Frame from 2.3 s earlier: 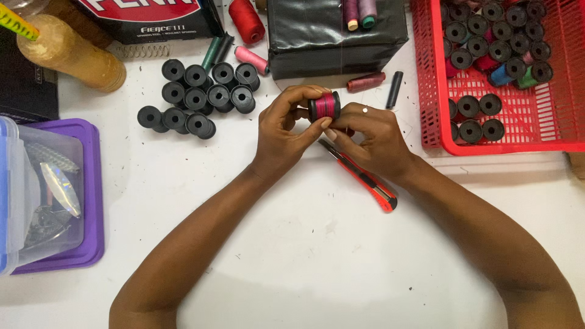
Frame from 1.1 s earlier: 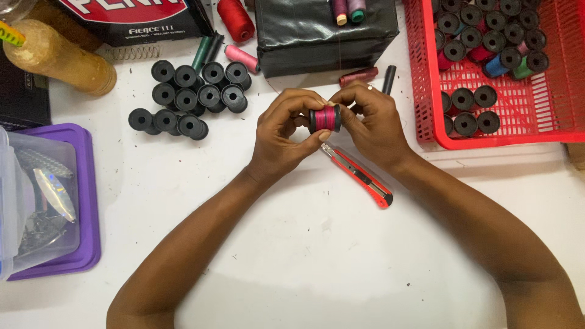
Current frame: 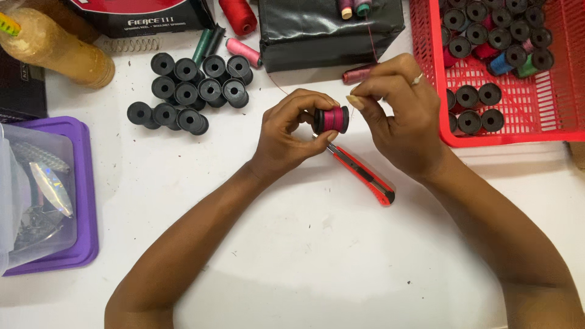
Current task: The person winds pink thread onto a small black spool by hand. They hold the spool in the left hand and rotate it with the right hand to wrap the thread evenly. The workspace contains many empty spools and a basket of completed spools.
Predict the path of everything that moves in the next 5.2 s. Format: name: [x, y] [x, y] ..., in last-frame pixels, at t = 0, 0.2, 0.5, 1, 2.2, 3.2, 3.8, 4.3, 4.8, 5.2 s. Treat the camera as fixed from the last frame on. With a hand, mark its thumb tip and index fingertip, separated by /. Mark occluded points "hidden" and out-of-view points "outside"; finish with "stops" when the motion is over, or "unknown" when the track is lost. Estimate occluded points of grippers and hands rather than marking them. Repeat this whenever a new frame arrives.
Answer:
black spool wound with pink thread: [332, 120] [337, 127] [328, 116] [316, 98] [331, 118] [323, 103] [334, 121] [317, 96] [330, 110] [339, 124]
left hand: [336, 130]/[331, 106] [342, 139]/[336, 116] [335, 128]/[325, 103] [323, 108]/[309, 86] [334, 129]/[327, 106] [330, 114]/[319, 91] [338, 131]/[330, 110] [322, 105]/[311, 83] [334, 120]/[326, 98] [343, 137]/[337, 115]
right hand: [355, 90]/[360, 90] [350, 83]/[355, 85] [339, 91]/[341, 96] [324, 118]/[327, 122] [340, 93]/[338, 97] [352, 108]/[359, 117] [339, 92]/[343, 99] [326, 122]/[327, 124] [353, 105]/[360, 111] [349, 90]/[359, 92]

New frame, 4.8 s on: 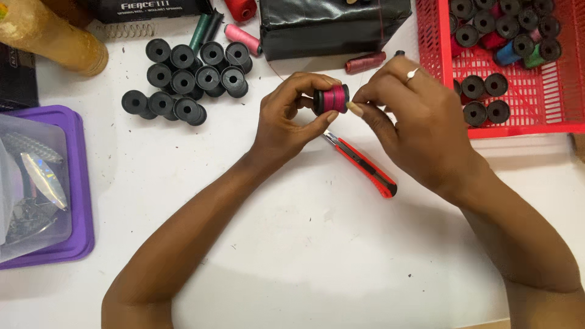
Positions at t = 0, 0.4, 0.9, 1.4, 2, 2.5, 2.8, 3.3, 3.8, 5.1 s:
black spool wound with pink thread: [332, 100] [342, 115] [329, 97] [327, 92] [334, 101] [336, 108] [337, 103] [341, 107] [348, 119] [358, 136]
left hand: [336, 111]/[328, 87] [345, 128]/[340, 105] [335, 110]/[325, 85] [333, 105]/[322, 81] [336, 112]/[331, 91] [339, 121]/[332, 98] [338, 115]/[335, 92] [343, 120]/[341, 100] [345, 126]/[348, 117] [350, 143]/[356, 143]
right hand: [356, 95]/[364, 101] [352, 80]/[362, 81] [333, 99]/[333, 101] [338, 135]/[339, 134] [378, 72]/[385, 82] [335, 65]/[344, 76] [337, 115]/[337, 123] [362, 140]/[366, 140] [359, 52]/[360, 65] [373, 63]/[372, 73]

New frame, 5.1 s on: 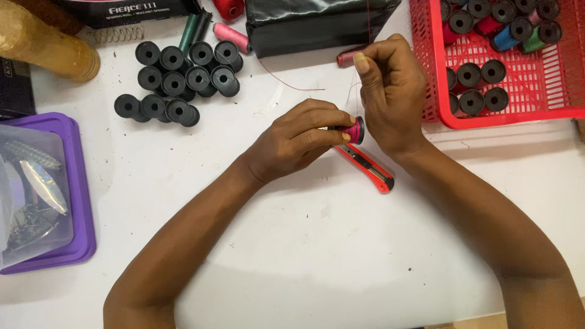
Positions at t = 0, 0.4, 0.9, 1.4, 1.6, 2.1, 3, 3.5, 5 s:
black spool wound with pink thread: [349, 131] [346, 126] [334, 106] [334, 105] [336, 105] [341, 115] [337, 108] [341, 117] [337, 122]
left hand: [342, 137]/[347, 137] [339, 135]/[344, 135] [334, 116]/[336, 116] [334, 113]/[340, 103] [332, 116]/[340, 109] [337, 127]/[343, 119] [329, 116]/[343, 118] [336, 127]/[342, 125] [337, 134]/[336, 111]
right hand: [361, 55]/[362, 65] [345, 70]/[353, 80] [341, 118]/[340, 124] [350, 135]/[352, 135] [356, 137]/[357, 138] [362, 71]/[367, 78] [346, 142]/[345, 144] [362, 100]/[369, 104] [345, 86]/[349, 93]

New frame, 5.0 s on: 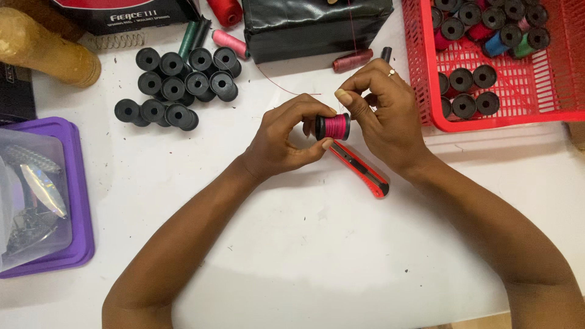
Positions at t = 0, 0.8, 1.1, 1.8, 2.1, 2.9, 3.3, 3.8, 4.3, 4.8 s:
black spool wound with pink thread: [333, 126] [317, 102] [324, 108] [329, 119] [320, 103] [337, 127] [325, 111] [319, 96] [340, 127] [332, 117]
left hand: [334, 137]/[332, 115] [320, 112]/[313, 89] [326, 120]/[321, 97] [331, 129]/[327, 110] [324, 114]/[318, 92] [335, 135]/[336, 120] [328, 121]/[326, 101] [319, 107]/[315, 85] [333, 134]/[339, 121] [330, 128]/[330, 111]
right hand: [341, 91]/[345, 97] [326, 134]/[331, 137] [346, 126]/[352, 127] [336, 92]/[335, 98] [327, 113]/[327, 117] [348, 77]/[356, 85] [331, 103]/[331, 107] [341, 130]/[344, 131] [355, 85]/[364, 90] [346, 108]/[335, 105]

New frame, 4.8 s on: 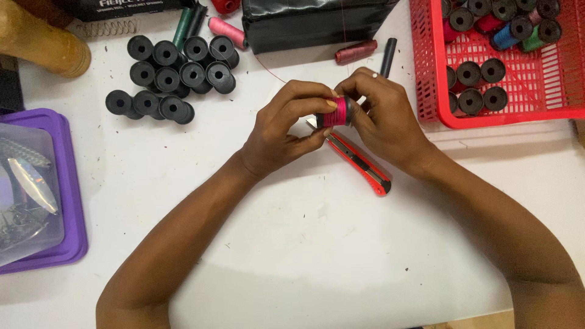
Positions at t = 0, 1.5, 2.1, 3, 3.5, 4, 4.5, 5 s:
black spool wound with pink thread: [335, 111] [344, 117] [339, 120] [335, 112] [328, 96] [340, 116] [326, 90] [335, 103]
left hand: [332, 123]/[332, 105] [340, 128]/[341, 117] [339, 131]/[336, 111] [336, 123]/[335, 111] [326, 102]/[329, 102] [334, 126]/[335, 124] [324, 99]/[320, 99] [333, 112]/[331, 112]
right hand: [348, 102]/[337, 99] [352, 89]/[359, 94] [347, 91]/[353, 94] [338, 99]/[337, 104] [349, 116]/[354, 120] [344, 85]/[350, 92] [330, 119]/[337, 130] [354, 107]/[364, 111]

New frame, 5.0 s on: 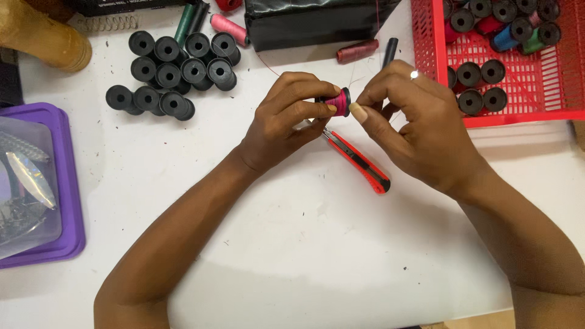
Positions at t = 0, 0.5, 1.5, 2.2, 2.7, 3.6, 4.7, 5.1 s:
black spool wound with pink thread: [335, 102] [342, 113] [327, 92] [341, 113] [340, 115] [335, 99] [324, 89] [336, 101]
left hand: [334, 111]/[332, 111] [335, 122]/[336, 122] [321, 100]/[325, 104] [335, 123]/[338, 123] [333, 125]/[337, 123] [330, 109]/[335, 107] [321, 94]/[325, 97] [332, 113]/[337, 108]
right hand: [355, 107]/[365, 110] [350, 68]/[360, 76] [336, 117]/[339, 119] [354, 88]/[361, 91] [340, 88]/[344, 94] [355, 110]/[364, 114] [333, 129]/[335, 131] [352, 101]/[359, 106]

